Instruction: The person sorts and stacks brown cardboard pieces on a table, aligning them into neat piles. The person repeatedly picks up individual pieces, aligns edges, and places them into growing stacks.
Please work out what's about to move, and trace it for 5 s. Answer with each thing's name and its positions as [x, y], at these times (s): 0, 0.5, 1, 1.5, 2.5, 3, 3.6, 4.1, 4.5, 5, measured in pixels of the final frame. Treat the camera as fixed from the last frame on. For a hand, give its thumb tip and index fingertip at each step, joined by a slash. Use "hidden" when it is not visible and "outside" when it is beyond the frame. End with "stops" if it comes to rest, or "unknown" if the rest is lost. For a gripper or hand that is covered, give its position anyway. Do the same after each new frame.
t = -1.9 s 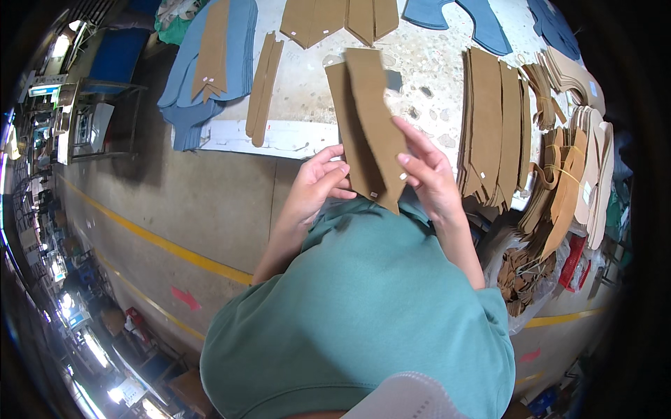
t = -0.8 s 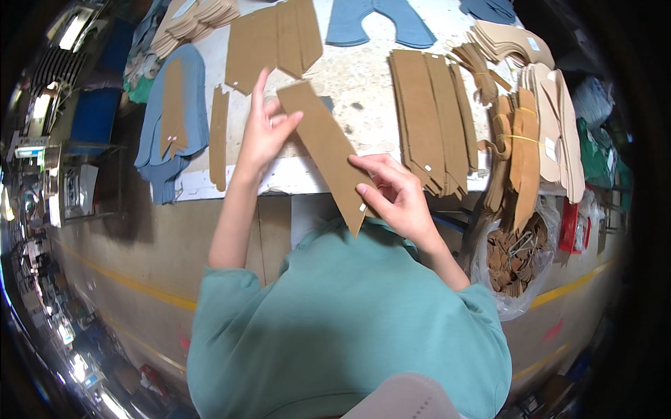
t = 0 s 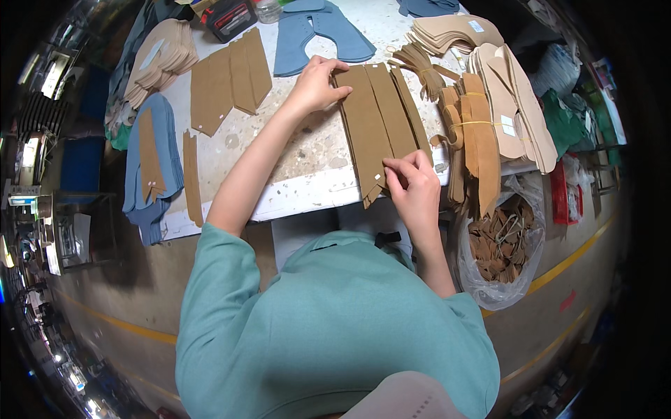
narrow brown pointed piece: hidden [255, 53] [279, 89] [323, 139] [323, 141] [322, 140] [321, 142] [323, 147] [325, 148] [317, 140]
narrow brown pointed piece: hidden hidden hidden [240, 68] [241, 70] [237, 73] [231, 76] [281, 159] [291, 157] [279, 157]
left hand: [349, 91]/[347, 71] [274, 89]/[267, 80] [297, 127]/[305, 119] [260, 106]/[251, 98] [261, 100]/[254, 97] [255, 111]/[247, 103] [243, 101]/[244, 92] [317, 220]/[316, 205] [313, 197]/[300, 157] [303, 171]/[292, 139]
right hand: [389, 170]/[389, 161] [331, 174]/[332, 172] [331, 161]/[326, 144] [334, 158]/[329, 141] [343, 170]/[339, 151] [342, 171]/[339, 152] [342, 170]/[337, 151] [348, 176]/[340, 156] [354, 175]/[346, 160] [328, 172]/[321, 158]

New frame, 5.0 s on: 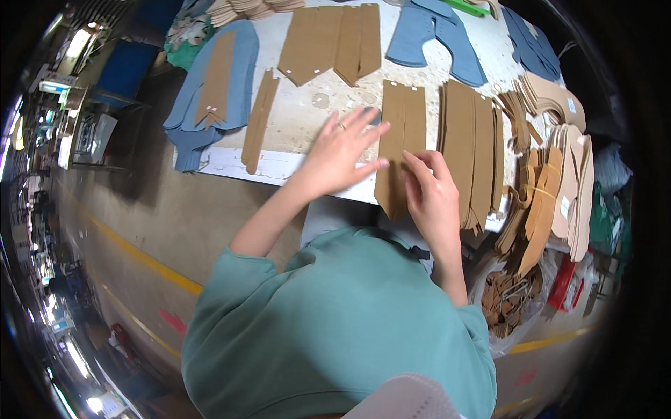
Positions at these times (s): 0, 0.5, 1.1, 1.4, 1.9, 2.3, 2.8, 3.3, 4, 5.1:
wide brown pointed piece: [325, 40] [326, 38] [344, 116] [362, 136] [357, 142] [360, 140] [357, 144] [365, 137] [361, 141] [361, 141]
wide brown pointed piece: hidden hidden [299, 41] [298, 41] [298, 34] [331, 124] [325, 144] [327, 123] [332, 140] [328, 138]
left hand: [382, 161]/[384, 126] [315, 68]/[315, 59] [304, 63]/[296, 56] [290, 51]/[280, 43] outside [314, 153]/[317, 129] [309, 180]/[312, 156] [367, 172]/[371, 134] [346, 163]/[339, 126] [253, 134]/[245, 132]
right hand: [409, 174]/[407, 158] [386, 170]/[389, 149] [359, 144]/[358, 115] [372, 169]/[375, 138] [385, 169]/[386, 150] [365, 202]/[358, 169] [369, 206]/[356, 190] [390, 209]/[383, 189] [399, 186]/[409, 155] [376, 167]/[384, 137]

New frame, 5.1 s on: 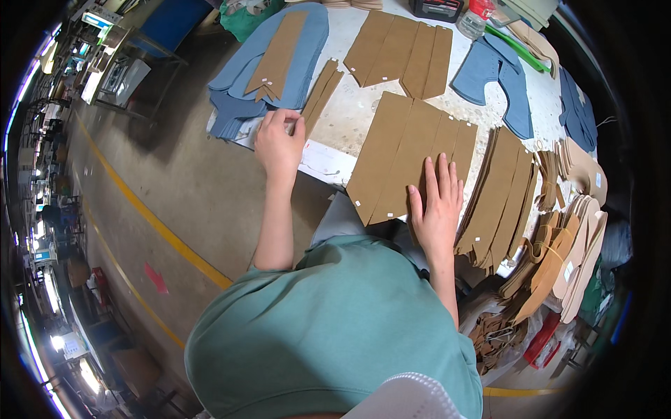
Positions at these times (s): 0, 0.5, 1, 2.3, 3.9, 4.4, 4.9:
thin brown strip: [318, 105] [389, 191] [404, 170] [406, 180] [409, 185] [404, 187] [401, 178]
thin brown strip: hidden [315, 112] [315, 102] [397, 189] [410, 188] [406, 189] [402, 180]
left hand: [301, 119]/[294, 115] [382, 175]/[384, 170] [320, 102]/[312, 96] [370, 174]/[369, 169] [353, 165]/[356, 159] [360, 160]/[364, 154] [435, 203]/[447, 192]
right hand: [413, 187]/[429, 160] [407, 196]/[399, 178] [463, 187]/[467, 177] [427, 202]/[428, 194] [456, 204]/[460, 199] [449, 210]/[454, 202] [439, 210]/[454, 173]

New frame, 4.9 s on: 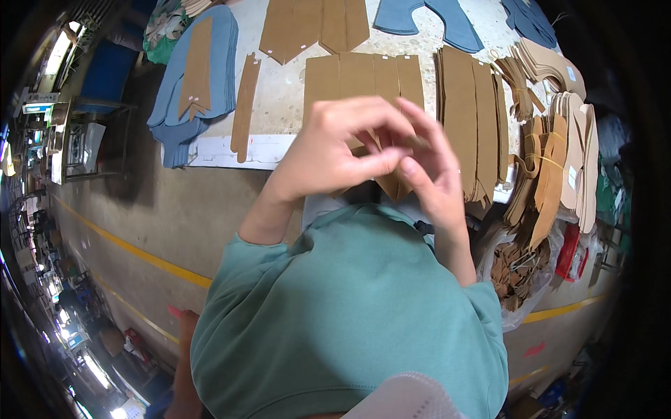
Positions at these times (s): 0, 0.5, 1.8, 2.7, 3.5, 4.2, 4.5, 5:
narrow brown pointed piece: [411, 84] [411, 84] [411, 84] [411, 84] [411, 84] [408, 121] [391, 120] [428, 118]
thin brown strip: [353, 138] [348, 130] [363, 133] [340, 131] [299, 130] [284, 144] [274, 144] [272, 144]
thin brown strip: [353, 140] [348, 132] [363, 136] [340, 133] [299, 130] [284, 144] [274, 144] [272, 144]
left hand: [390, 150]/[398, 134] [316, 121]/[310, 113] [303, 114]/[301, 109] [349, 166]/[361, 155] [305, 134]/[295, 101] [284, 134]/[272, 101] [276, 137]/[265, 102] [274, 136]/[265, 102]
right hand: [395, 156]/[398, 111] [393, 147]/[399, 139] [410, 188]/[414, 168] [372, 154]/[375, 144] [398, 149]/[404, 102] [408, 135]/[419, 103] [389, 142]/[396, 105] [429, 113]/[435, 67]

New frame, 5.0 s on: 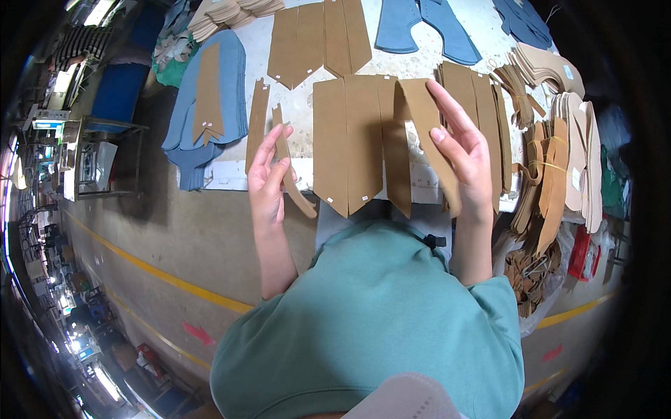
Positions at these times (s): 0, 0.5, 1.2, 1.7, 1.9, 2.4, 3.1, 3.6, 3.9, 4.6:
narrow brown pointed piece: [430, 138] [394, 144] [405, 139] [400, 124] [400, 124] [400, 124] [400, 124] [394, 129] [400, 134] [368, 137]
wide brown pointed piece: [364, 141] [364, 141] [364, 141] [362, 133] [364, 119] [364, 119] hidden hidden hidden hidden
wide brown pointed piece: [330, 145] [330, 145] [330, 145] [327, 147] [316, 156] [343, 146] [363, 137] [358, 136] stops
thin brown strip: [285, 168] [284, 172] [298, 169] [306, 175] [303, 207] [291, 192] [293, 176] [331, 172] [328, 170] [372, 154]
thin brown strip: [285, 168] [284, 172] [298, 169] [306, 175] [303, 207] [291, 192] [293, 176] [331, 172] [328, 170] [372, 154]
left hand: [286, 160]/[277, 126] [286, 161]/[277, 131] [306, 164]/[298, 138] [319, 162]/[308, 163] [315, 168]/[311, 173] [291, 171]/[288, 152] [294, 168]/[286, 138] [332, 170]/[333, 139] [330, 169]/[327, 134] [369, 154]/[367, 105]
right hand: [431, 133]/[435, 86] [402, 162]/[405, 122] [404, 141]/[406, 116] [373, 165]/[372, 130] [339, 163]/[340, 125] [351, 153]/[346, 115] [374, 162]/[375, 130] [395, 163]/[404, 122] [408, 149]/[411, 126] [394, 170]/[392, 142]

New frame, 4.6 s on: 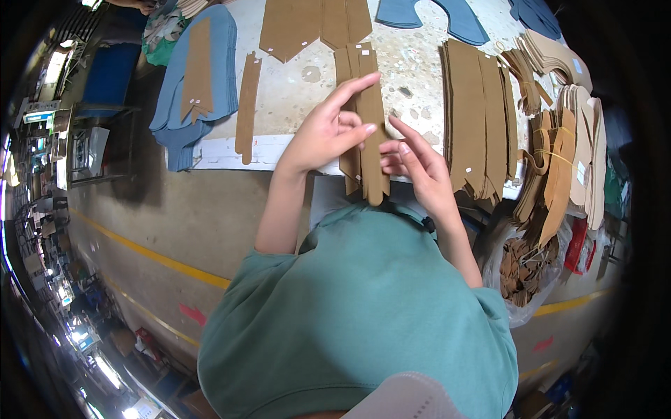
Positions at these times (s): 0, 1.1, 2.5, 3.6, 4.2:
narrow brown pointed piece: [367, 113] [364, 119] [310, 130] [249, 143] [152, 56]
wide brown pointed piece: [347, 105] [347, 117] [300, 132] [235, 148] [149, 58]
thin brown strip: [371, 131] [374, 122] [315, 134] [255, 144] [155, 56]
left hand: [368, 131]/[367, 80] [354, 141]/[342, 133] [282, 171]/[275, 157] [224, 158]/[233, 119] [141, 89]/[141, 69]
right hand: [394, 149]/[392, 119] [385, 168]/[383, 145] [396, 135]/[387, 118] [359, 109]/[355, 94] [357, 117]/[351, 104]

